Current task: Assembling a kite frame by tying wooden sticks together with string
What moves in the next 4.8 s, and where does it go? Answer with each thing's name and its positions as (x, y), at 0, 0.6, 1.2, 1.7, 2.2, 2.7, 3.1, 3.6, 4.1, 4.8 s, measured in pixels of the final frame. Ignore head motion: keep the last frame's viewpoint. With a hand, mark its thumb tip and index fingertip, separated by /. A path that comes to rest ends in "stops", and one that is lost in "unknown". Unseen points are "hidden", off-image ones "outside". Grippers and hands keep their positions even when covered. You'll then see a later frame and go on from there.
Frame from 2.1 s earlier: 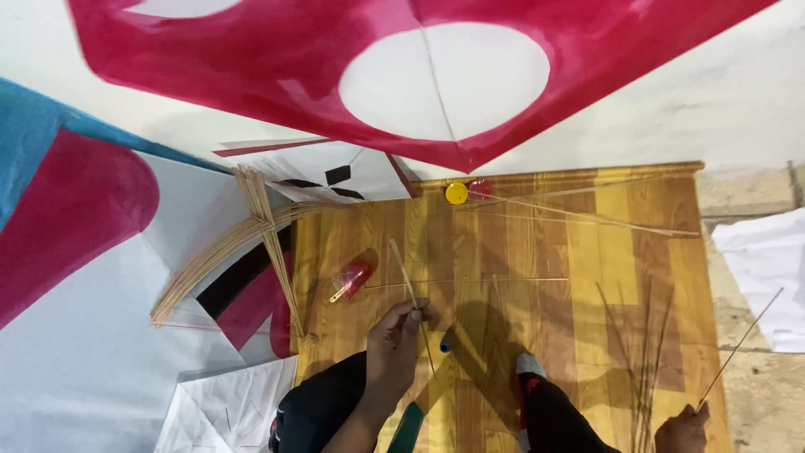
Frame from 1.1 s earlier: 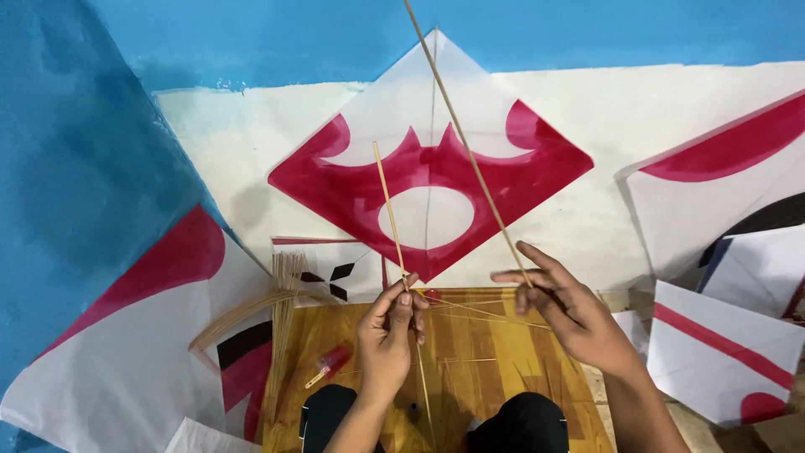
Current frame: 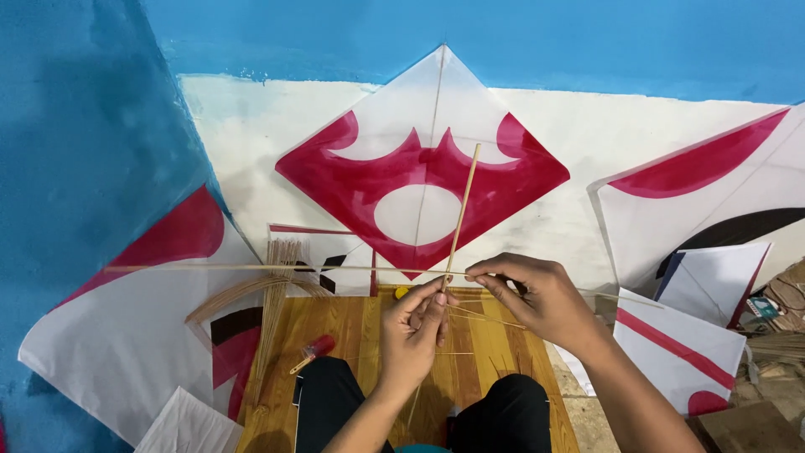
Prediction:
short flat bamboo stick: (445, 284) (441, 288) (438, 289) (435, 293) (373, 274) (389, 277) (391, 283) (385, 280) (396, 278) (386, 274)
long thin bamboo stick: (340, 268) (405, 284) (421, 288) (424, 296) (373, 274) (382, 268) (379, 274) (379, 271) (383, 269) (372, 261)
left hand: (443, 303)/(447, 280) (445, 298)/(450, 289) (440, 294)/(447, 286) (435, 294)/(441, 299) (374, 273)/(382, 268) (384, 316)/(378, 279) (190, 297)/(176, 273) (127, 306)/(134, 299) (113, 313)/(107, 313) (116, 336)/(108, 316)
right hand: (483, 288)/(470, 271) (476, 299)/(463, 285) (478, 303)/(459, 289) (476, 313)/(457, 299) (500, 283)/(491, 263) (513, 284)/(500, 263) (514, 284)/(502, 265) (540, 268)/(535, 252) (581, 274)/(581, 261) (564, 282)/(557, 271)

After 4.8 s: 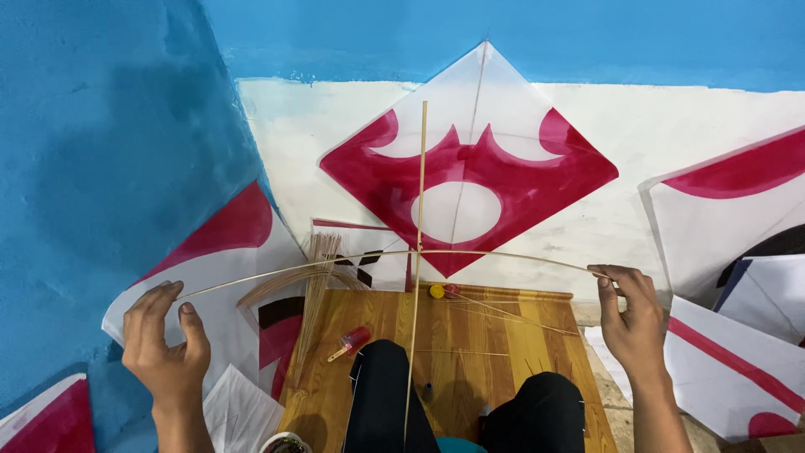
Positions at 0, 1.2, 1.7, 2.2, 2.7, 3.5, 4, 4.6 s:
short flat bamboo stick: (418, 264) (425, 269) (437, 267) (404, 263) (371, 261) (393, 272) (422, 264) (423, 261)
long thin bamboo stick: (405, 252) (405, 260) (425, 264) (398, 263) (365, 258) (390, 272) (421, 262) (422, 260)
left hand: (182, 306)/(177, 288) (384, 305)/(380, 262) (440, 269)/(452, 258) (408, 266)/(420, 260) (373, 258)/(385, 252) (396, 272)/(406, 270) (426, 263)/(435, 258) (426, 258)/(439, 255)
right hand: (601, 282)/(593, 270) (634, 277)/(620, 268) (658, 286)/(643, 276) (619, 283)/(611, 257) (576, 273)/(603, 234) (593, 275)/(612, 242) (647, 271)/(651, 261) (648, 284)/(644, 275)

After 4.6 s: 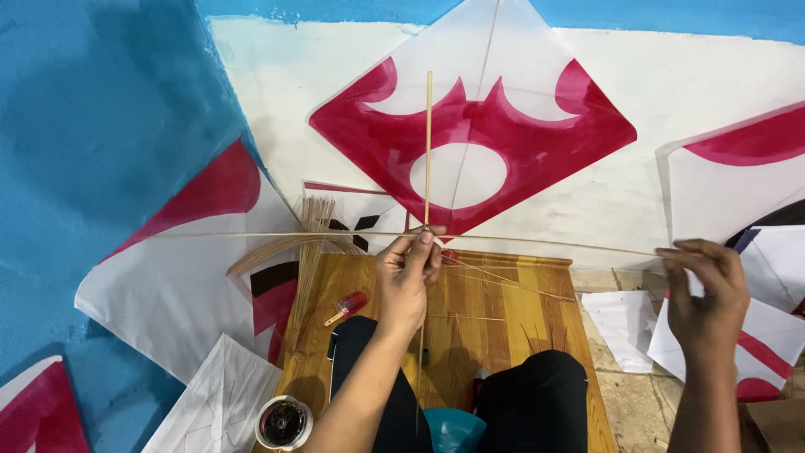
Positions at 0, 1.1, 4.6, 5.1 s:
short flat bamboo stick: (425, 239) (481, 253) (436, 240) (433, 232)
long thin bamboo stick: (423, 235) (473, 252) (438, 242) (438, 236)
left hand: (430, 236)/(443, 232) (481, 256)/(484, 257) (434, 242)/(439, 245) (434, 236)/(440, 238)
right hand: (667, 265)/(666, 256) (556, 262)/(527, 259) unknown

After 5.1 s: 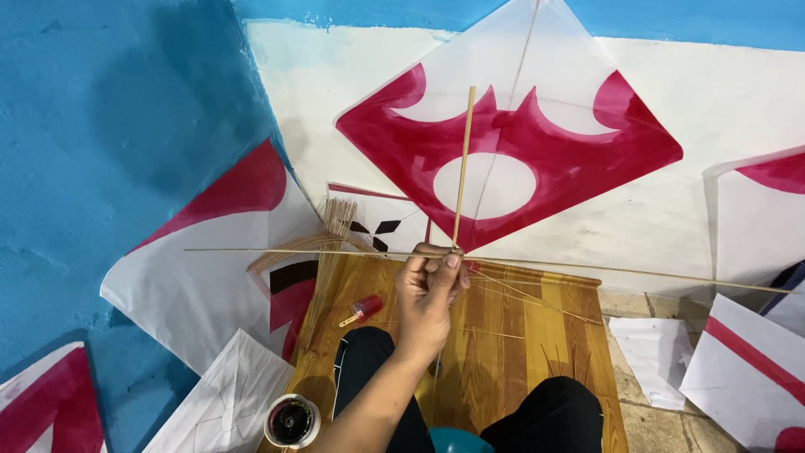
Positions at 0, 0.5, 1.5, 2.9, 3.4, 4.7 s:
short flat bamboo stick: (453, 252) (442, 246) (421, 257) (465, 223) (465, 239) (465, 241)
long thin bamboo stick: (458, 257) (447, 249) (418, 261) (435, 210) (443, 229) (452, 239)
thread spool with blue ends: (435, 367) (435, 367) hidden (479, 297) stops
left hand: (454, 257)/(459, 258) (447, 255)/(446, 252) (422, 264)/(430, 257) (463, 225)/(465, 214) (463, 242)/(467, 231) (472, 248)/(471, 246)

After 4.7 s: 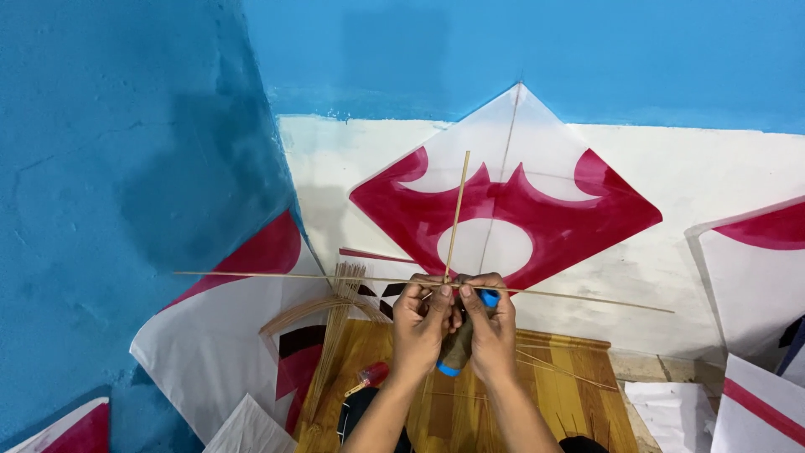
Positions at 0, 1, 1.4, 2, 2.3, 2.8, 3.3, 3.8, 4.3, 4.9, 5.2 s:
short flat bamboo stick: (445, 284) (443, 289) (447, 285) (451, 280) (451, 283) (451, 282) (447, 283) (419, 267) (414, 270) (424, 271) (430, 270)
long thin bamboo stick: (435, 283) (427, 287) (430, 283) (434, 279) (435, 283) (437, 282) (434, 281) (419, 263) (410, 265) (424, 269) (427, 269)
thread spool with blue ends: (463, 337) (461, 340) (460, 337) (461, 335) (463, 338) (465, 337) (465, 337) (429, 420) (418, 431) (452, 435) (469, 442)
left hand: (449, 290)/(451, 289) (448, 294)/(449, 293) (452, 290)/(453, 289) (453, 288)/(455, 289) (452, 281)/(455, 290) (451, 285)/(455, 286) (449, 283)/(451, 290) (423, 271)/(423, 267) (418, 282)/(416, 258) (431, 278)/(432, 265) (433, 274)/(437, 265)
right hand: (464, 292)/(467, 286) (461, 293)/(462, 292) (466, 291)/(468, 290) (470, 288)/(472, 288) (471, 283)/(473, 284) (472, 284)/(472, 286) (467, 286)/(467, 286) (411, 409)/(412, 390) (395, 428)/(399, 410) (441, 428)/(440, 407) (468, 436)/(465, 422)

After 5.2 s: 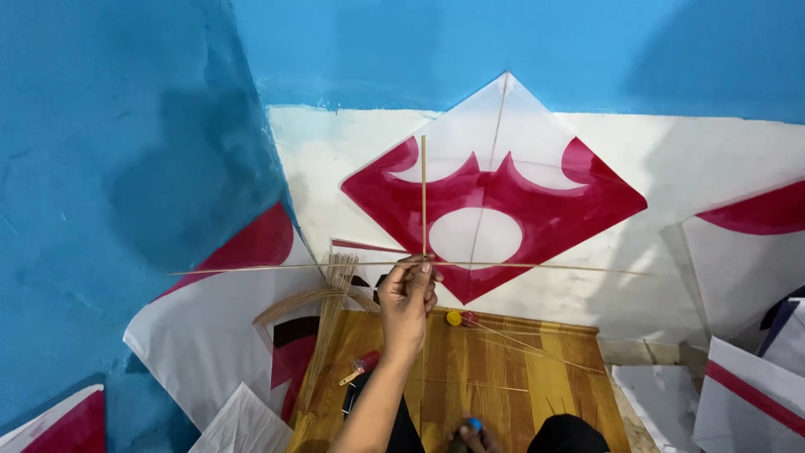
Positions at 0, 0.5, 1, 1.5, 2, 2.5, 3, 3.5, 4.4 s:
short flat bamboo stick: (425, 264) (435, 273) (438, 277) (433, 292) (433, 306) (436, 305) (434, 299) (427, 301) (461, 295)
long thin bamboo stick: (423, 263) (425, 275) (432, 277) (428, 294) (429, 308) (431, 308) (429, 302) (421, 304) (448, 292)
thread spool with blue ends: (467, 435) (494, 402) (486, 408) (477, 417) (475, 414) (475, 429) (470, 413) (462, 424) (462, 424)
left hand: (428, 268)/(432, 259) (438, 277)/(439, 267) (439, 281)/(441, 274) (434, 295)/(436, 294) (435, 309)/(437, 309) (438, 310)/(441, 306) (435, 304)/(438, 300) (428, 303)/(432, 302) (460, 303)/(468, 299)
right hand: (465, 429)/(462, 416) (507, 377)/(499, 379) (489, 397)/(491, 404) (476, 426)/(481, 421) (475, 414)/(472, 422) (478, 435)/(479, 444) (475, 419)/(479, 429) (473, 384)/(473, 385) (470, 306)/(467, 300)

